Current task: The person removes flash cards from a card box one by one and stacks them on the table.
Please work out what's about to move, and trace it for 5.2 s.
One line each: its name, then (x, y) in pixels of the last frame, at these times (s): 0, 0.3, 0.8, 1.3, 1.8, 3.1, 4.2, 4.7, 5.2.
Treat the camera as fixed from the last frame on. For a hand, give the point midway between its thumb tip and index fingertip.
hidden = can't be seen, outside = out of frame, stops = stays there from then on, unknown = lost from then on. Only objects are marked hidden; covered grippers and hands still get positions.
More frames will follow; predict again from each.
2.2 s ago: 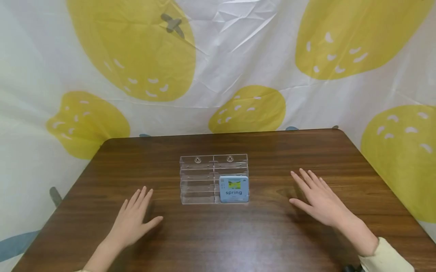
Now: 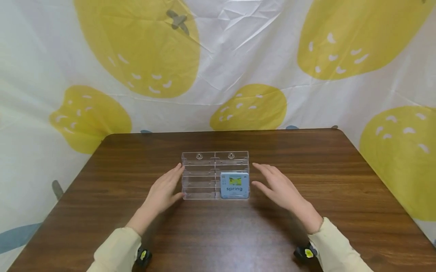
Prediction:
blue "spring" flash card: (234, 186) (234, 186) (235, 186) (235, 185) (235, 181) (239, 184) (244, 222) (240, 232) (239, 234)
right hand: (253, 171) (246, 171) (241, 175) (243, 174) (244, 170) (250, 169) (252, 203) (247, 213) (246, 215)

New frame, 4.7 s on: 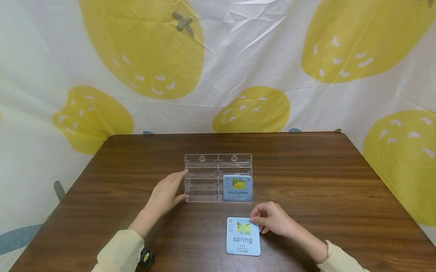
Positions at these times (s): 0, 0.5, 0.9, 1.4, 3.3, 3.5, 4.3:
right hand: (251, 216) (249, 218) (248, 220) (248, 222) (256, 193) (256, 189) (252, 174)

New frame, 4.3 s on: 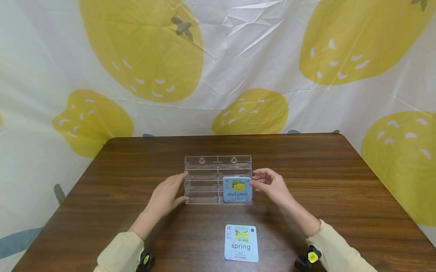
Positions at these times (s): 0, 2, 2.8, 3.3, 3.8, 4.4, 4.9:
blue "autumn" flash card: (238, 190) (240, 183) (244, 185) (244, 196) (243, 212) (242, 220) (240, 226)
right hand: (252, 175) (253, 170) (257, 169) (258, 179) (257, 193) (255, 202) (253, 207)

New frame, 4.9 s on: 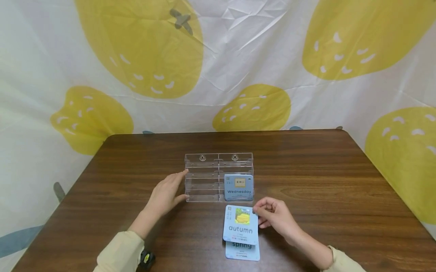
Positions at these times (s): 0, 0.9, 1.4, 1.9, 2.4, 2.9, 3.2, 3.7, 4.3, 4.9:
blue "autumn" flash card: (241, 224) (241, 237) (241, 239) (244, 242) stops
right hand: (254, 205) (253, 215) (254, 219) (254, 218) (256, 219) (259, 213) (258, 207) (257, 197) (257, 185) (256, 176)

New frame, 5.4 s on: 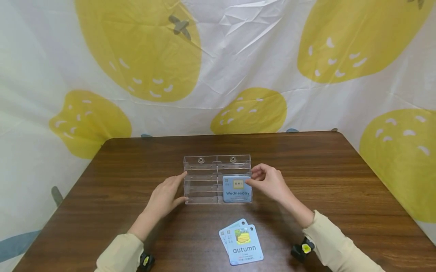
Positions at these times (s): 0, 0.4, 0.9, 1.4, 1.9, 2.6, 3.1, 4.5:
blue "Wednesday" flash card: (238, 190) (238, 190) (237, 190) (238, 188) (239, 183) (240, 177) (243, 182) (244, 223)
right hand: (249, 175) (247, 177) (247, 177) (248, 175) (251, 170) (253, 166) (257, 169) (255, 202)

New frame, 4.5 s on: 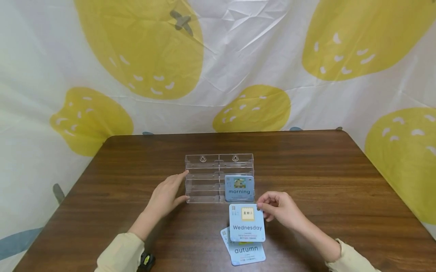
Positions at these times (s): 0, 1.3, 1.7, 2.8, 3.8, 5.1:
blue "Wednesday" flash card: (247, 223) (247, 243) stops
right hand: (258, 202) (257, 220) (255, 221) (261, 213) (266, 190) (253, 177)

